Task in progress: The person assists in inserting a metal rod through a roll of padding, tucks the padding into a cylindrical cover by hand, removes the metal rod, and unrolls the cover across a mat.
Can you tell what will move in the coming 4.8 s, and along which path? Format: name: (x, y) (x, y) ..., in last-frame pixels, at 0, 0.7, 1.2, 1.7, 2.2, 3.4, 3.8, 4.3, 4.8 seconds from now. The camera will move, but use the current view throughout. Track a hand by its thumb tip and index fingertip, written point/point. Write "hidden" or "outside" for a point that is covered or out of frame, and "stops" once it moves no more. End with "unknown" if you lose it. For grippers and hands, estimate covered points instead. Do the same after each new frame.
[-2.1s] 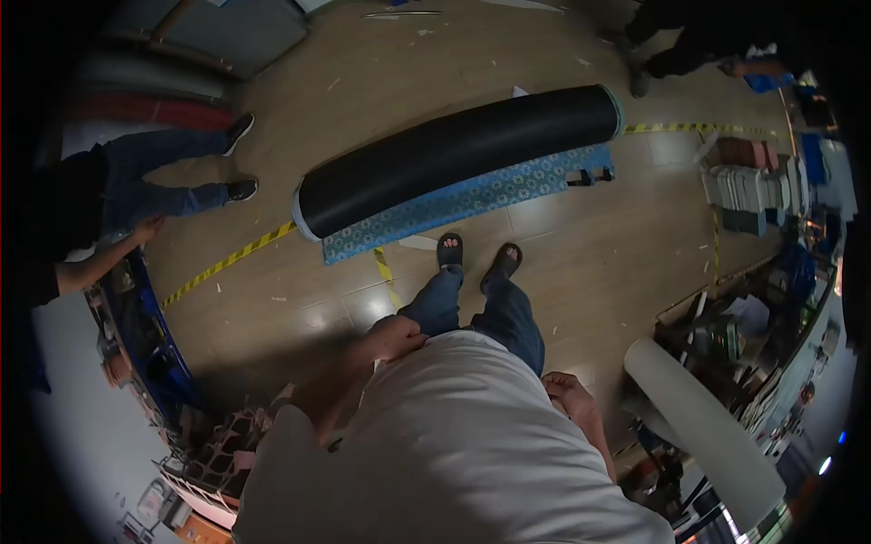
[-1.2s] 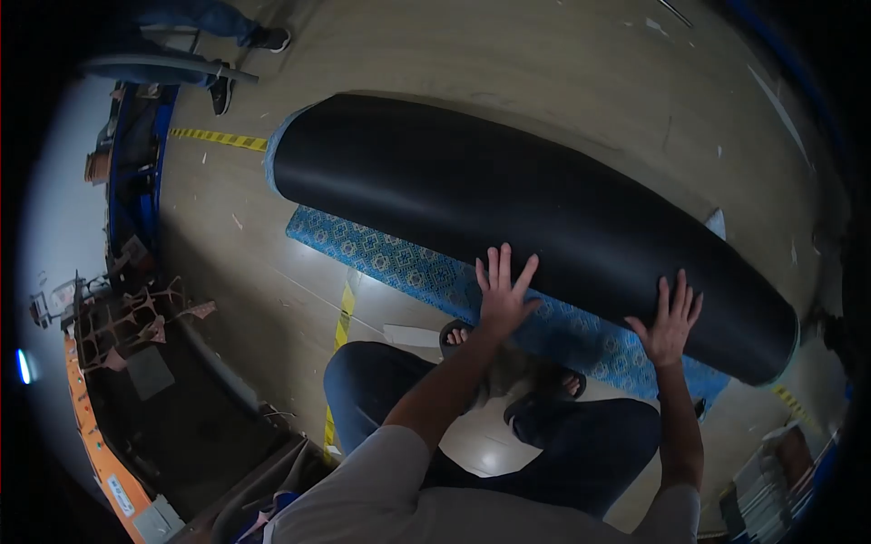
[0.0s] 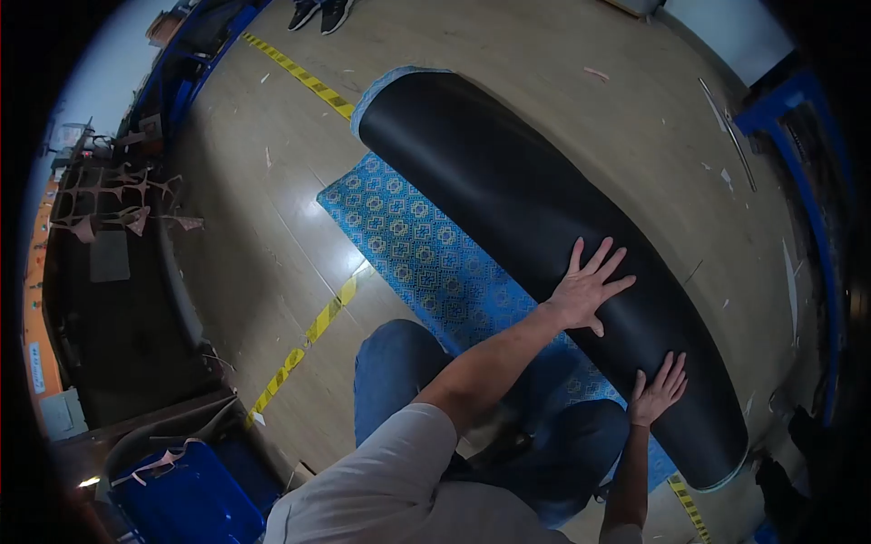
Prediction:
roll of black and blue patterned padding: (572, 252) (601, 233) (598, 231) (617, 227) (584, 179) (447, 103) stops
right hand: (645, 369)/(673, 351) (696, 310)/(709, 293) (657, 322)/(684, 303) (691, 278)/(710, 262) (647, 207)/(666, 199) (482, 86)/(515, 78) (422, 56)/(428, 64) (423, 69)/(435, 74) (422, 73)/(437, 78)

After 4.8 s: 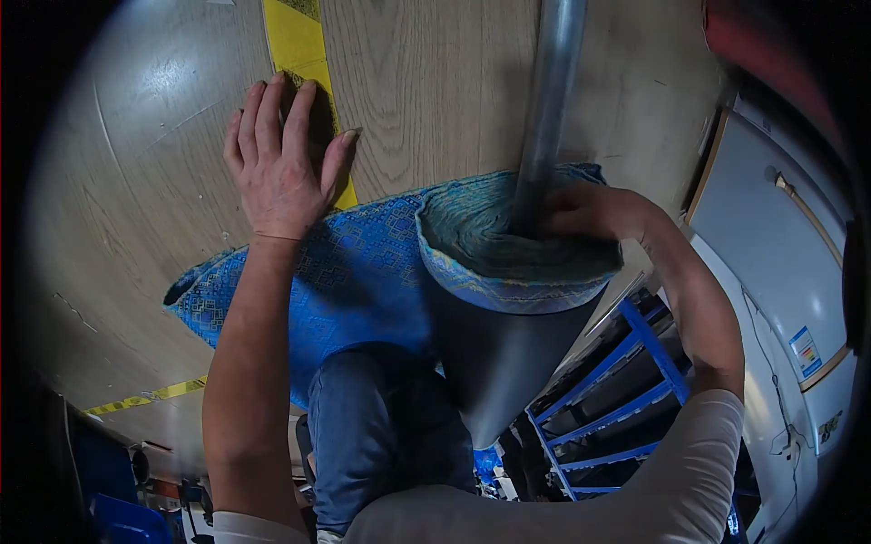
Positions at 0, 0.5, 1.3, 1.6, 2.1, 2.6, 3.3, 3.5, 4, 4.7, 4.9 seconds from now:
roll of black and blue patterned padding: (510, 306) (509, 301) (508, 302) (516, 307) (511, 305) (518, 307) (509, 308) (510, 302) (513, 279) stops
right hand: (545, 227)/(540, 227) (523, 255)/(528, 252) (503, 246)/(514, 251) (510, 255)/(530, 257) (494, 253)/(511, 255) (520, 274)/(534, 271) (548, 271)/(572, 259) (569, 273)/(585, 264) (566, 275)/(569, 269) (564, 269)/(567, 261) (556, 275)/(560, 269)

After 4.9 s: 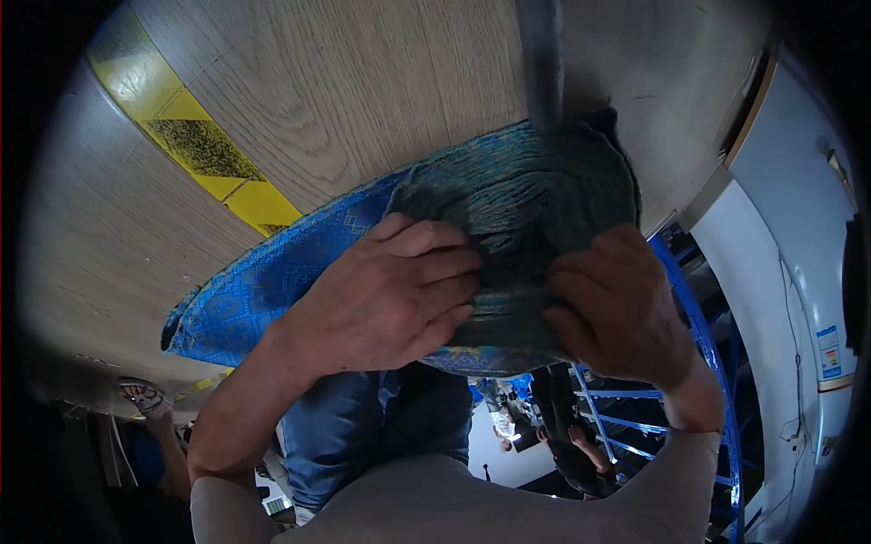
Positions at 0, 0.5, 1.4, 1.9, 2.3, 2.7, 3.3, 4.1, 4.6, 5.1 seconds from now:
roll of black and blue patterned padding: (510, 265) (518, 255) (522, 237) (502, 237) (520, 243) (512, 238) (503, 303) (518, 354) (514, 340) (521, 314)
left hand: (454, 317)/(470, 288) (481, 281)/(482, 264) (469, 301)/(482, 279) (460, 298)/(452, 287) (487, 237)/(483, 239) (481, 228)/(475, 227) (481, 223)/(489, 219) (500, 253)/(507, 240) (493, 285)/(501, 273) (496, 275)/(509, 261)
right hand: (552, 309)/(560, 296) (566, 319)/(565, 291) (552, 321)/(557, 281) (529, 302)/(547, 274) (530, 309)/(548, 278) (527, 312)/(549, 280) (456, 294)/(531, 271) (503, 310)/(539, 292) (473, 315)/(532, 287) (674, 413)/(672, 369)

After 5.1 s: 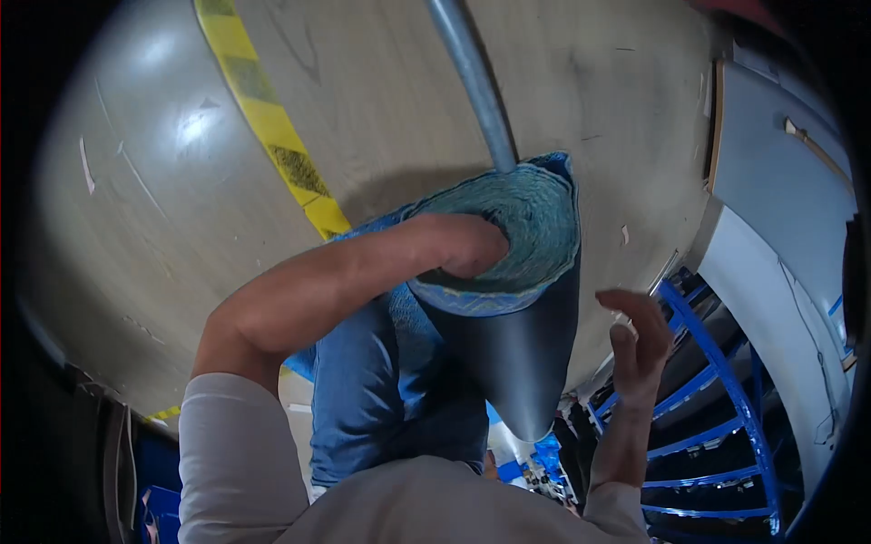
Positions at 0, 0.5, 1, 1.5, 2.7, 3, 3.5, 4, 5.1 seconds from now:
roll of black and blue patterned padding: (501, 299) (498, 283) (498, 299) (498, 302) (526, 257) (526, 268) (513, 266) (483, 304) (484, 348)
left hand: (477, 265)/(490, 262) (470, 273)/(481, 260) (478, 273)/(464, 267) (485, 255)/(473, 248) (568, 175)/(566, 189) (544, 229)/(541, 220) (524, 250)/(516, 235) (476, 270)/(470, 257) (436, 227)/(428, 200)
right hand: (610, 322)/(608, 298) (543, 363)/(556, 355) (538, 358)/(558, 350) (562, 355)/(582, 334) (631, 301)/(632, 289) (598, 342)/(615, 328) (603, 298)/(602, 280) (520, 363)/(564, 343) (554, 339)/(561, 322)

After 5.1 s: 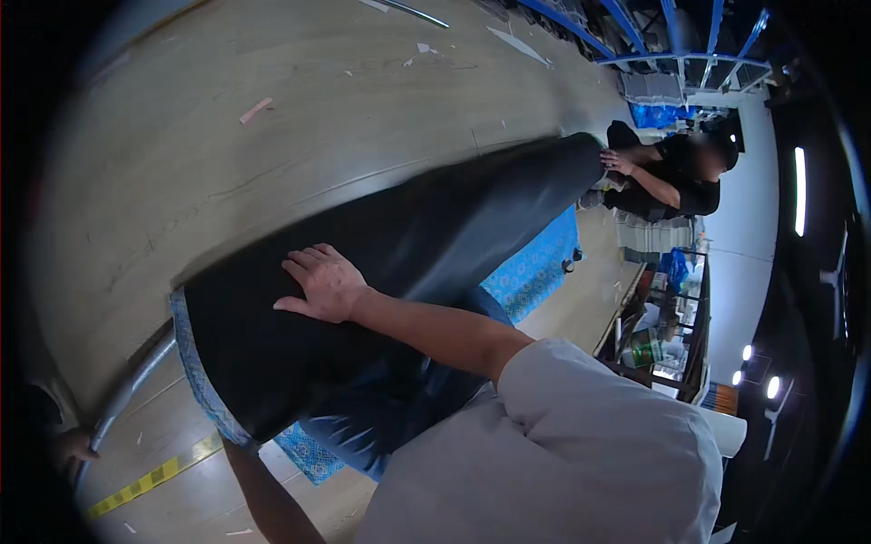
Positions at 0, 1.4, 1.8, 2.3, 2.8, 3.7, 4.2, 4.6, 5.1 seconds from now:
roll of black and blue patterned padding: (401, 258) (432, 240) (430, 235) (429, 220) (444, 209) stops
left hand: (222, 388)/(218, 374) (289, 311)/(262, 298) (292, 308)/(260, 301) (393, 428)/(366, 432) (434, 360)/(413, 353) (470, 364)/(451, 356) (420, 336)/(404, 330) (415, 363)/(404, 358) (539, 267)/(531, 256)
right hand: (281, 305)/(288, 263) (485, 210)/(494, 182) (488, 210)/(498, 184) (527, 253)/(518, 239) (546, 305)/(538, 311) (546, 317)/(539, 323) (549, 310)/(547, 311) (562, 304)/(558, 301) (569, 272)/(567, 273)

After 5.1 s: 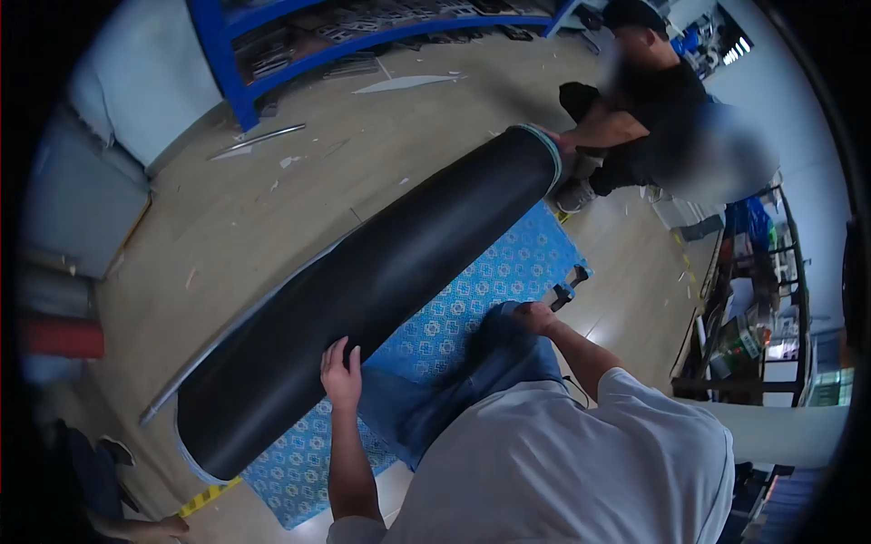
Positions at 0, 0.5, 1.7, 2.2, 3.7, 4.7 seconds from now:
roll of black and blue patterned padding: (367, 292) (412, 242) (454, 256) (459, 265) (410, 249) (453, 213)
left hand: (355, 348)/(344, 339) (461, 189)/(442, 177) (467, 185)/(442, 176) (462, 188)/(440, 179) (452, 191)/(440, 178) (550, 143)/(540, 129)
right hand: (511, 318)/(517, 317) (554, 269)/(555, 272) (532, 200)/(550, 198) (529, 200)/(549, 196) (648, 153)/(649, 155) (547, 149)/(538, 149)

